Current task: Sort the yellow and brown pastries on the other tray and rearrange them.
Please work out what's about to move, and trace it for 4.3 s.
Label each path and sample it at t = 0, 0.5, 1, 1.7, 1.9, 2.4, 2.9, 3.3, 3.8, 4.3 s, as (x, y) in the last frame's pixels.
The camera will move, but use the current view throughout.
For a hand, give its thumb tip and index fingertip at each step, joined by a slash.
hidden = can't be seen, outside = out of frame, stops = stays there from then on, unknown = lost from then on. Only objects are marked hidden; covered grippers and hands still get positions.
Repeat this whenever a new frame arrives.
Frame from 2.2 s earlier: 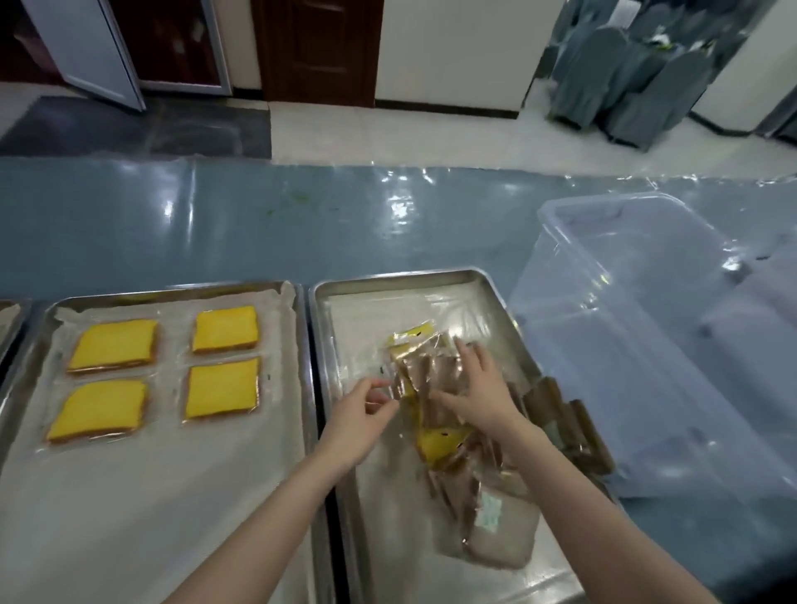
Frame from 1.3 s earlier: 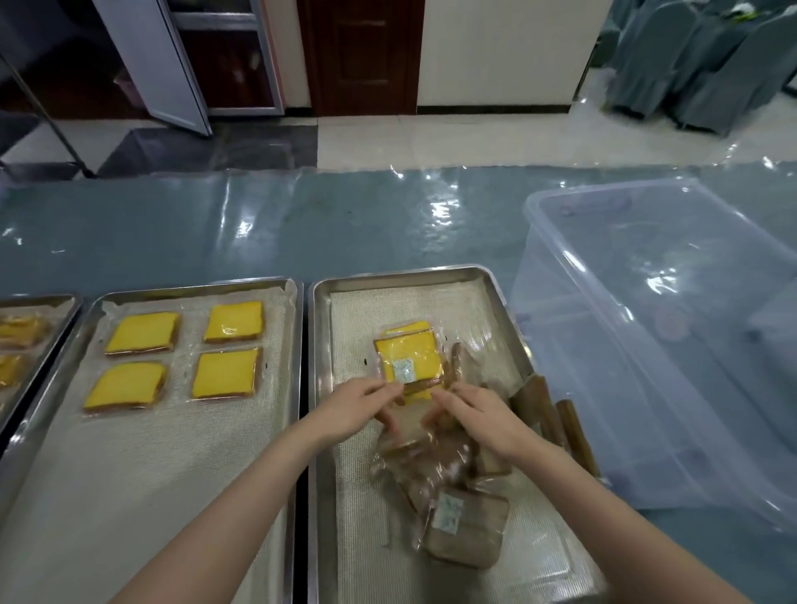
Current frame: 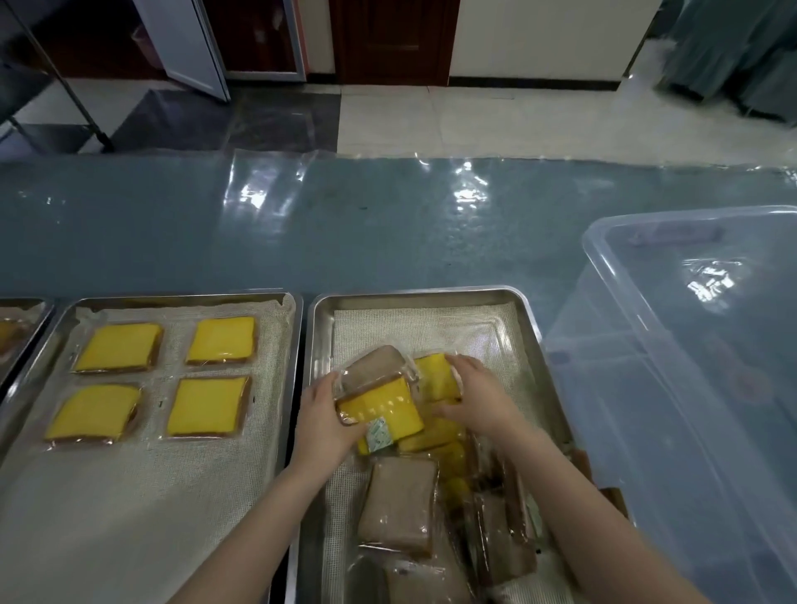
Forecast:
wrapped yellow pastry: (381, 413) (385, 407) (205, 450) outside outside outside (39, 517) (53, 502) stops
wrapped yellow pastry: (430, 431) (445, 410) (304, 438) outside outside outside outside outside outside (109, 531)
left hand: (375, 427)/(343, 372) (374, 422)/(360, 381) (173, 471)/(157, 441) outside outside outside outside outside outside/(106, 603) (126, 523)/(125, 474)
right hand: (428, 414)/(443, 354) (442, 403)/(441, 377) (329, 417)/(335, 373) (192, 581)/(199, 542) (74, 571)/(108, 540) outside/(79, 597) (41, 559)/(72, 512) (36, 554)/(79, 502) (185, 599)/(210, 533) (187, 520)/(212, 458)

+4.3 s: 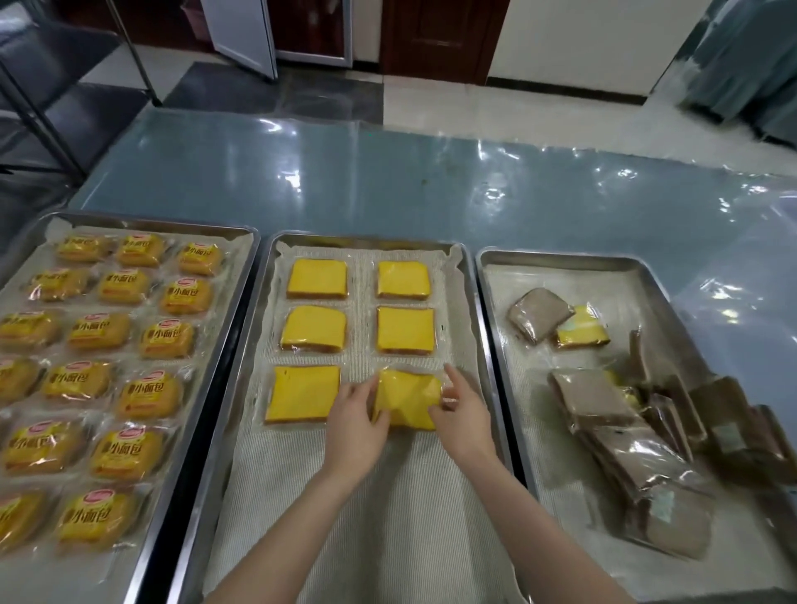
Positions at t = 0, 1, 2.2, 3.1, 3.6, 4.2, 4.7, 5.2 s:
wrapped yellow pastry: (580, 328) (577, 326) (558, 316) (315, 462) (307, 464) (291, 471) stops
wrapped brown pastry: (638, 456) (638, 456) (638, 456) (638, 456) (638, 456) (638, 456) (615, 391) (623, 320)
wrapped brown pastry: (593, 397) (593, 397) (593, 397) (593, 397) (593, 397) (593, 397) (584, 363) (578, 310)
left hand: (388, 405)/(378, 369) (512, 356)/(514, 343) (589, 298)/(588, 308) (257, 501)/(254, 471) (262, 524)/(253, 476) (443, 464)/(447, 452) (627, 393)/(619, 364) (613, 409)/(582, 367)
right hand: (434, 407)/(445, 362) (587, 345)/(588, 327) (583, 344)/(593, 294) (341, 495)/(343, 462) (324, 504)/(333, 455) (557, 461)/(554, 435) (634, 423)/(624, 378) (624, 359)/(619, 337)

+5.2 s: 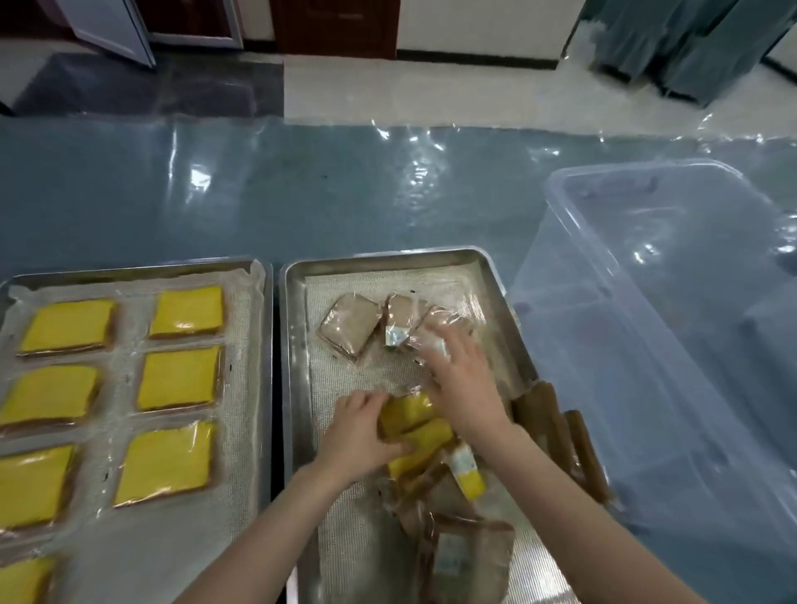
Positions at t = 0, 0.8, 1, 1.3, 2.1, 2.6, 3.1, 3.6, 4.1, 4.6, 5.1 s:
wrapped yellow pastry: (406, 416) (310, 440) (226, 502) (153, 580) (136, 573) stops
wrapped yellow pastry: (464, 472) (464, 472) (464, 472) (464, 472) (464, 472) (441, 472) (419, 473) (295, 453) outside outside outside
left hand: (414, 442)/(393, 390) (285, 426)/(266, 404) (191, 473)/(155, 469) (87, 595)/(81, 576) outside/(98, 550) (271, 491)/(280, 477) (398, 477)/(393, 464) (257, 451)/(255, 450) outside outside outside
right hand: (426, 380)/(419, 355) (332, 412)/(342, 368) (272, 472)/(275, 438) (209, 545)/(217, 513) (173, 587)/(171, 532) (394, 466)/(398, 435) (436, 472)/(435, 441) (247, 530)/(273, 459) outside outside outside

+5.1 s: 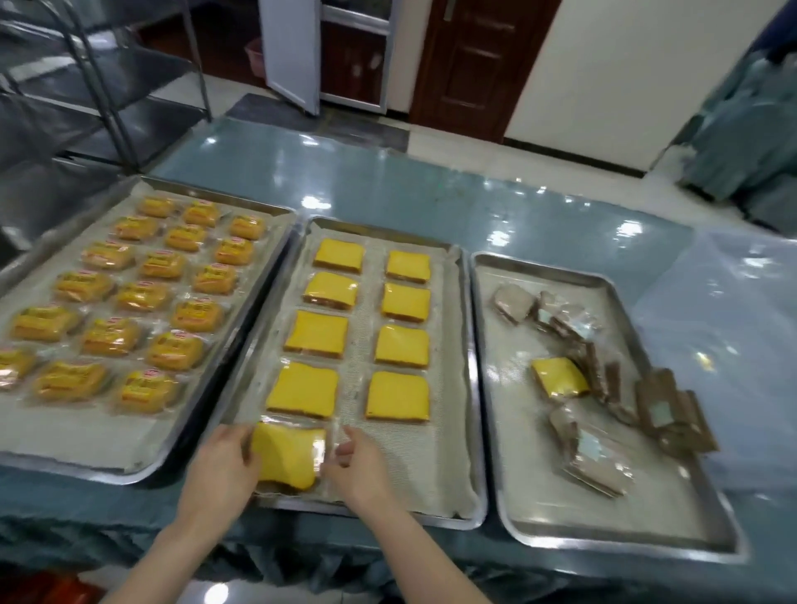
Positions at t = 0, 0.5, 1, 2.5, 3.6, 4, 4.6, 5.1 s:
wrapped yellow pastry: (289, 455) (271, 451) stops
wrapped yellow pastry: (559, 376) (559, 376) (561, 376) (392, 458) (384, 465) stops
left hand: (245, 463)/(254, 447) (466, 398)/(470, 389) (550, 379)/(541, 363) (361, 456)/(368, 427) (375, 411)/(373, 389) (383, 408)/(381, 386) (384, 347)/(377, 330) (387, 325)/(378, 308)
right hand: (324, 462)/(341, 430) (560, 415)/(561, 402) (569, 400)/(569, 380) (431, 469)/(438, 440) (417, 427)/(423, 399) (420, 427)/(434, 401) (419, 355)/(424, 337) (424, 328)/(435, 307)

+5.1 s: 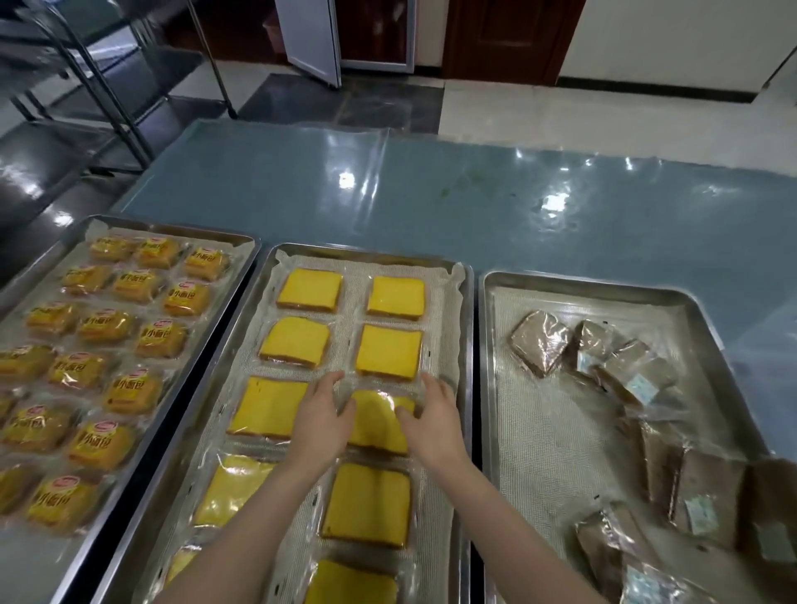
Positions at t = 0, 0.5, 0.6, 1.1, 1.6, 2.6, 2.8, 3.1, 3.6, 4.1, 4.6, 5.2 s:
wrapped brown pastry: (540, 341) (540, 341) (540, 341) (540, 341) (542, 341) (537, 319) stops
wrapped brown pastry: (636, 374) (636, 374) (636, 374) (636, 374) (636, 374) (636, 374) (636, 374) (609, 360) (598, 371) (567, 370) (554, 390) (556, 368)
left hand: (352, 396)/(343, 370) (366, 367)/(361, 343) (368, 367)/(362, 342) (420, 348)/(422, 331) (536, 360)/(524, 339) (523, 316)/(516, 286) (527, 322)/(519, 289) (592, 361)/(581, 339) (581, 368)/(585, 353) (558, 384)/(573, 362) (535, 391)/(526, 366) (539, 377)/(532, 350)
right hand: (399, 403)/(418, 367) (396, 367)/(409, 349) (396, 367)/(402, 350) (496, 386)/(500, 358) (597, 348)/(592, 328) (570, 331)/(567, 300) (589, 334)/(596, 300) (611, 367)/(627, 328) (610, 368)/(618, 328) (602, 379)/(592, 364) (594, 397)/(585, 381) (638, 376)/(636, 349)

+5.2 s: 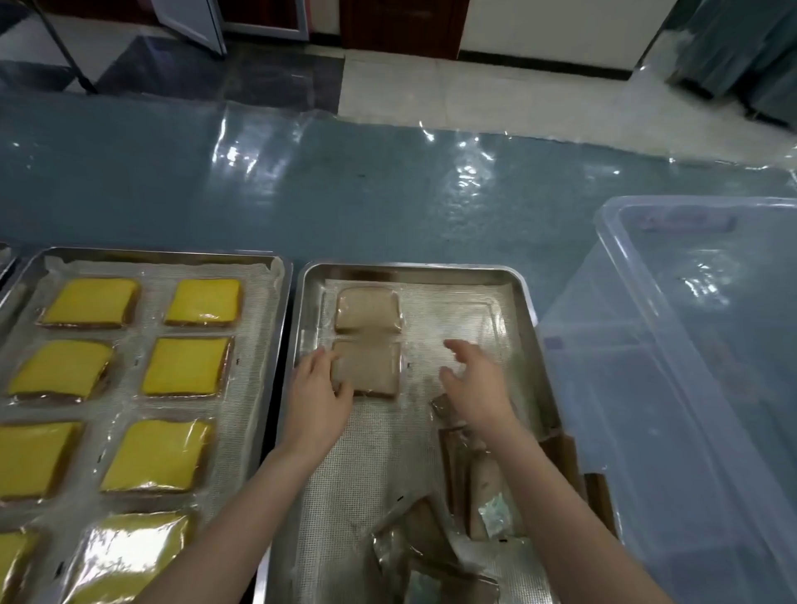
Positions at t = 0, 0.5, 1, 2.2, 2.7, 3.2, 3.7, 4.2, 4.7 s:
wrapped brown pastry: (448, 408) (469, 393) (460, 316) (459, 307) stops
wrapped brown pastry: (486, 400) (486, 400) (486, 400) (486, 400) (478, 392) (472, 369) (464, 361) stops
wrapped brown pastry: (456, 471) (456, 471) (456, 471) (456, 471) (456, 471) (456, 471) (456, 471) (447, 464) (390, 441)
left hand: (346, 379)/(341, 350) (431, 392)/(431, 380) (435, 324)/(432, 297) (443, 313)/(443, 298) (452, 394)/(450, 377) (434, 368)/(432, 351) (435, 369)/(435, 345) (430, 443)/(421, 424) (358, 443)/(338, 428)
right hand: (444, 366)/(446, 337) (494, 369)/(498, 366) (489, 320)/(496, 302) (481, 336)/(490, 307) (478, 380)/(479, 369) (502, 351)/(508, 345) (491, 371)/(507, 347) (470, 447)/(473, 419) (419, 455)/(427, 448)

